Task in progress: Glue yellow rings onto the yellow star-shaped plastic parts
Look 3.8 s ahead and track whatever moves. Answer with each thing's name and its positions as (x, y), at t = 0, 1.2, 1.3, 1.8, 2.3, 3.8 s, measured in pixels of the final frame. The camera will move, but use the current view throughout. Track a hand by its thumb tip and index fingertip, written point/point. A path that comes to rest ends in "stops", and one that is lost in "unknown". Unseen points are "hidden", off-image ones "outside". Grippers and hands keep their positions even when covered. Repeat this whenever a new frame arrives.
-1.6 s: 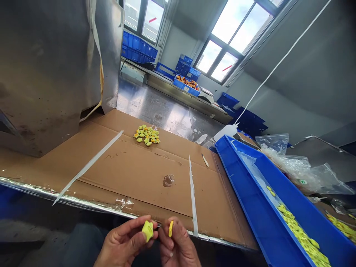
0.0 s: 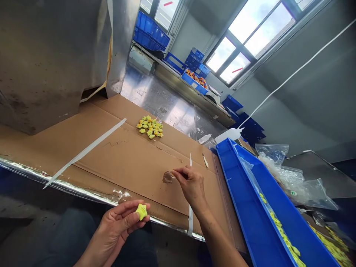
yellow plastic star: (141, 211) (143, 212) (145, 212) (149, 218) (148, 221) (145, 229)
yellow plastic ring: (173, 174) (189, 176) (188, 180) (159, 214) (156, 215) (152, 222)
left hand: (144, 209)/(144, 201) (144, 210)/(143, 202) (146, 210)/(146, 203) (152, 219)/(149, 208) (150, 225)/(149, 211) (150, 234)/(144, 223)
right hand: (174, 171)/(172, 172) (191, 172)/(189, 175) (189, 175)/(188, 180) (163, 204)/(162, 208) (156, 206)/(157, 209) (151, 223)/(149, 223)

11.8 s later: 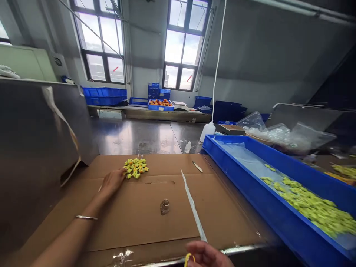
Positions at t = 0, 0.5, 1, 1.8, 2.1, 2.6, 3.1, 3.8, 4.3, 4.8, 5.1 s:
yellow plastic star: hidden (127, 208) outside outside outside outside outside outside outside outside outside
yellow plastic ring: hidden (189, 262) outside outside outside outside outside outside outside outside outside

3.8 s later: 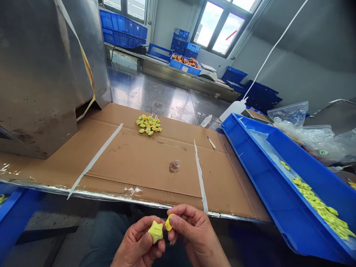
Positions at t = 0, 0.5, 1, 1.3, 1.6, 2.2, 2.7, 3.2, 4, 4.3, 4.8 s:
yellow plastic star: (156, 231) (158, 231) (164, 233) (158, 225) (158, 223) (158, 216) (149, 203) (143, 202) (142, 203) (144, 204) (151, 205)
yellow plastic ring: (169, 222) (169, 220) (179, 219) (175, 216) (177, 211) (179, 203) (180, 161) (176, 163) (175, 164) (179, 162) (176, 177)
left hand: (157, 232)/(161, 220) (160, 232)/(162, 225) (168, 236)/(168, 227) (159, 227)/(162, 215) (160, 228)/(159, 212) (158, 224)/(156, 212) (150, 205)/(148, 194) (145, 201)/(144, 191) (145, 202)/(144, 195) (147, 204)/(145, 195) (152, 205)/(151, 195)
right hand: (171, 215)/(169, 213) (172, 214)/(167, 216) (179, 211)/(174, 220) (176, 211)/(173, 213) (179, 206)/(176, 204) (181, 196)/(180, 196) (181, 159)/(179, 160) (177, 159)/(175, 160) (177, 160)/(175, 162) (180, 157)/(180, 159) (176, 171)/(178, 172)

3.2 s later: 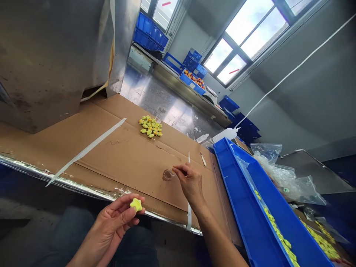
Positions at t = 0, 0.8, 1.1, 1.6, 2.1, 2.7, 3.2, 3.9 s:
yellow plastic star: (136, 205) (135, 207) (136, 207) (147, 211) (145, 220) (144, 224) (142, 224) (144, 231)
yellow plastic ring: (173, 171) (172, 172) (176, 171) (178, 187) (156, 216) (153, 215) (151, 216) (151, 222)
left hand: (138, 204)/(138, 194) (138, 206)/(137, 197) (140, 208)/(138, 198) (149, 211)/(147, 199) (148, 225)/(144, 207) (147, 228)/(142, 213) (146, 229)/(141, 214) (148, 237)/(143, 221)
right hand: (175, 168)/(172, 168) (174, 169)/(172, 170) (179, 166)/(177, 169) (180, 181)/(180, 182) (157, 211)/(156, 212) (153, 214)/(151, 215) (151, 214)/(149, 215) (151, 220)/(148, 227)

